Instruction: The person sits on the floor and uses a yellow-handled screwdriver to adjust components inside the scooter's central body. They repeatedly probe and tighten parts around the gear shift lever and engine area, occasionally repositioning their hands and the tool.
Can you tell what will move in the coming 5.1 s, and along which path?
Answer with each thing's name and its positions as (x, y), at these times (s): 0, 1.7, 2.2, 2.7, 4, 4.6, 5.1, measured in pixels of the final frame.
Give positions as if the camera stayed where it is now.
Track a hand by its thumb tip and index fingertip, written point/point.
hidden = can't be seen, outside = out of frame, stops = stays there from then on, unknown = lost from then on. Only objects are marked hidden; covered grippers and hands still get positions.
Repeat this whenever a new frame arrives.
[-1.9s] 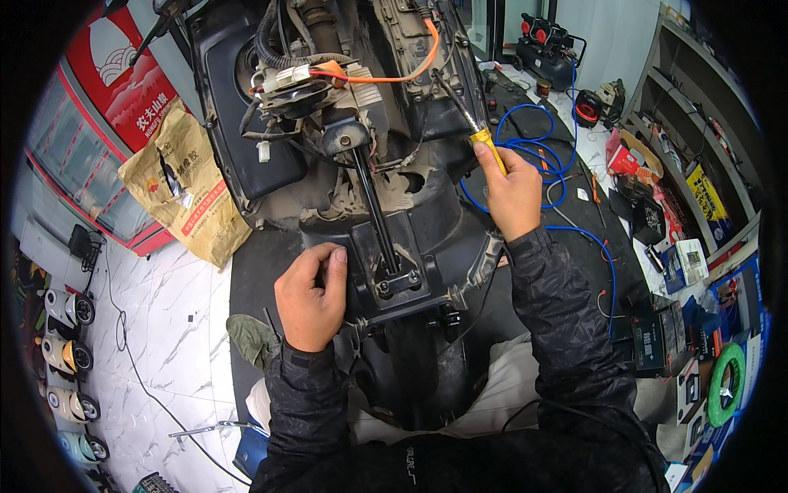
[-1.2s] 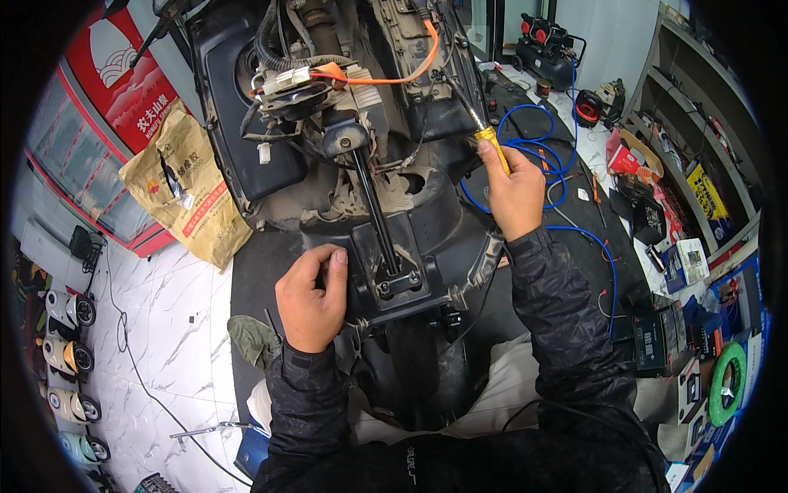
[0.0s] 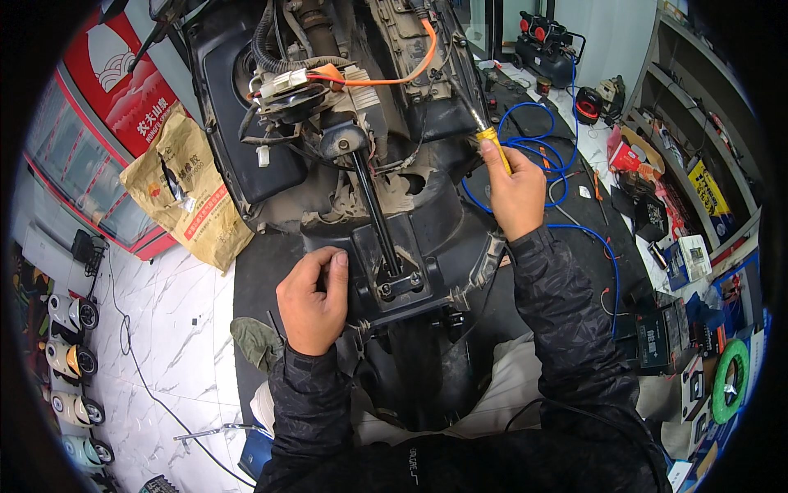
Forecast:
yellow-handled soldering iron: (486, 133) (483, 135) (484, 133) (525, 105) (530, 76) stops
left hand: (342, 255)/(336, 254) (342, 255)/(335, 255) (342, 255)/(336, 253) (362, 276)/(358, 271) (426, 148)/(417, 149) (422, 152)/(412, 152) (418, 156)/(406, 161)
right hand: (483, 142)/(490, 156) (480, 145)/(488, 158) (481, 145)/(488, 160) (524, 113)/(512, 134) (540, 80)/(510, 93) stops

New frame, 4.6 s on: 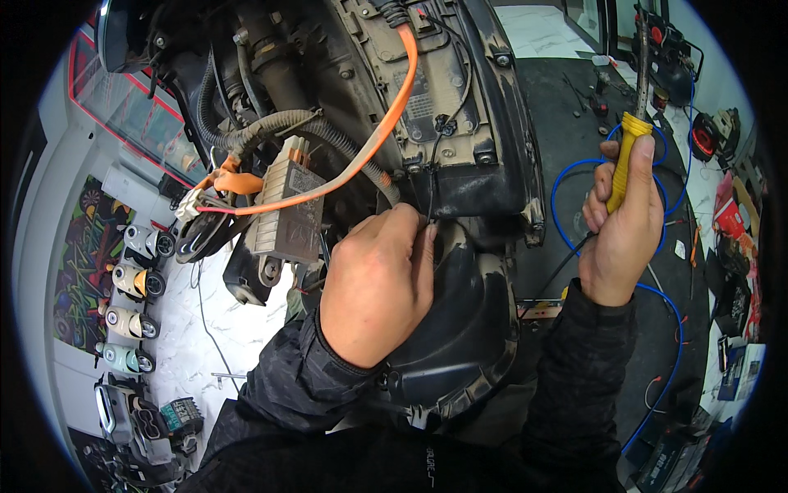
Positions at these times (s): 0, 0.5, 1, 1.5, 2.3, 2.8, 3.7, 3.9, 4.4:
left hand: (429, 235)/(414, 236) (429, 235)/(408, 242) (435, 223)/(409, 224) (427, 219)/(412, 218) (433, 202)/(420, 199) (432, 201)/(423, 194) (442, 196)/(428, 186) (443, 198)/(431, 190) (438, 188)/(428, 185)

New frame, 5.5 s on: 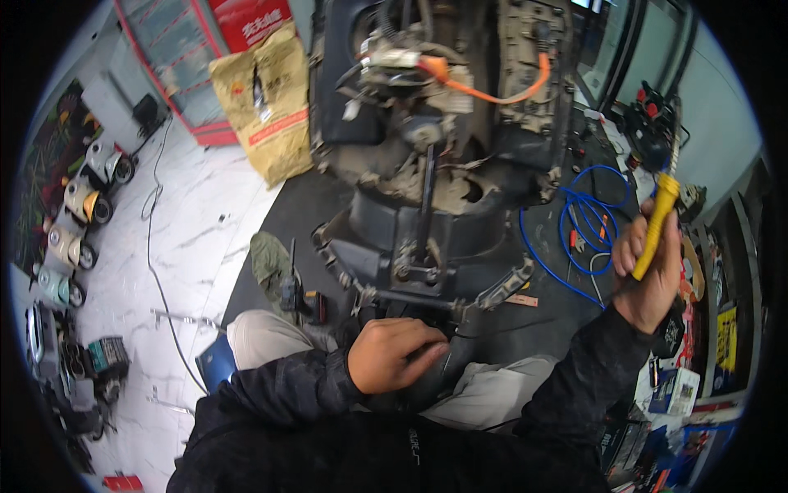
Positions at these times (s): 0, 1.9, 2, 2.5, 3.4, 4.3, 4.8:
yellow-handled soldering iron: (667, 185) (427, 253) (424, 251) (278, 288) (254, 347) stops
left hand: (443, 351)/(442, 343) (337, 423)/(319, 400) (338, 423)/(323, 392) (338, 406)/(329, 390) (324, 397)/(318, 388) stops
right hand: (678, 217)/(643, 201) (429, 287)/(431, 272) (429, 285)/(429, 267) (283, 329)/(298, 312) (255, 370)/(261, 358) stops

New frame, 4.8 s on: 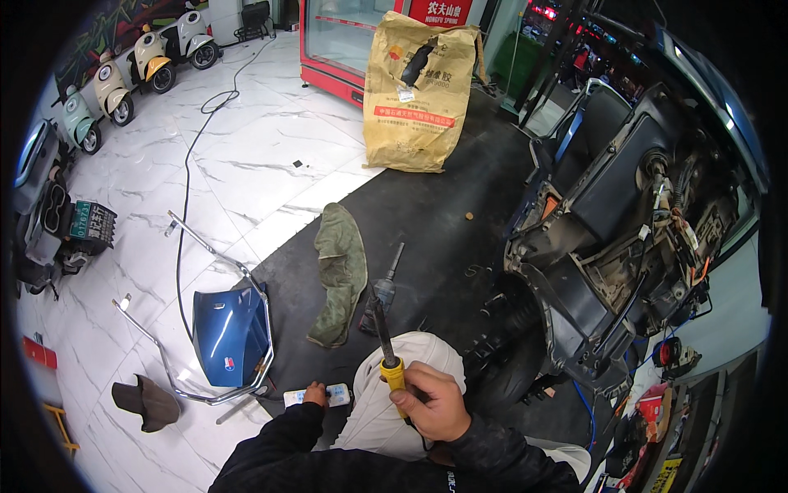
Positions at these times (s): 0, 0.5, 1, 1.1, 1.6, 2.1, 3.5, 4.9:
yellow-handled soldering iron: (392, 366) (405, 371) (424, 363) (425, 363) (418, 367) (416, 368) (446, 344) (453, 343)
left hand: (327, 398)/(323, 392) (319, 395)/(314, 391) (325, 382)/(337, 388) (324, 379)/(335, 383) (317, 376)/(328, 378) (316, 378)/(328, 378) (317, 407)/(315, 419) (309, 403)/(306, 411)
right hand: (388, 398)/(392, 382) (398, 395)/(408, 387) (410, 395)/(409, 375) (409, 397)/(410, 376) (402, 398)/(404, 377) (403, 397)/(406, 381) (438, 378)/(431, 362) (449, 378)/(436, 361)

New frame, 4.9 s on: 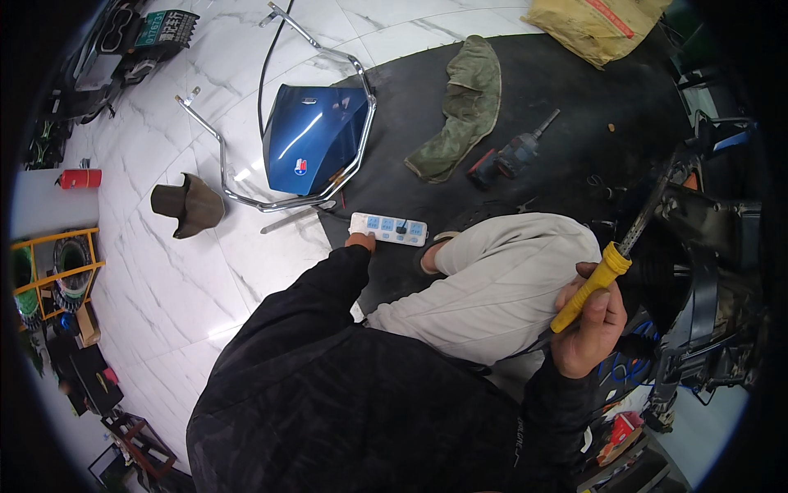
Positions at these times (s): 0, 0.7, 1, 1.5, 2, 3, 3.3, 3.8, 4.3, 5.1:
yellow-handled soldering iron: (617, 259) (612, 259) (614, 257) (618, 338) (611, 345) (617, 291) (676, 390) (670, 404) (661, 401) (673, 447)
black power plug with cord: (403, 229) (402, 226) (401, 227) (402, 228) (400, 229) (420, 150) (447, 62) (750, 145) hidden hidden
left hand: (371, 233)/(363, 240) (393, 237)/(397, 225) (395, 236)/(398, 226) (398, 235)/(399, 223) (405, 231)/(401, 222) (429, 149)/(427, 142) (443, 76)/(449, 67) (695, 133)/(703, 69) unknown
right hand: (600, 299)/(580, 265) (597, 299)/(576, 263) (598, 293)/(578, 263) (581, 387)/(585, 323) (578, 386)/(571, 333) (592, 333)/(581, 291) (651, 413)/(649, 374) (650, 421)/(653, 397) (647, 413)/(644, 390) (658, 466)/(658, 438)

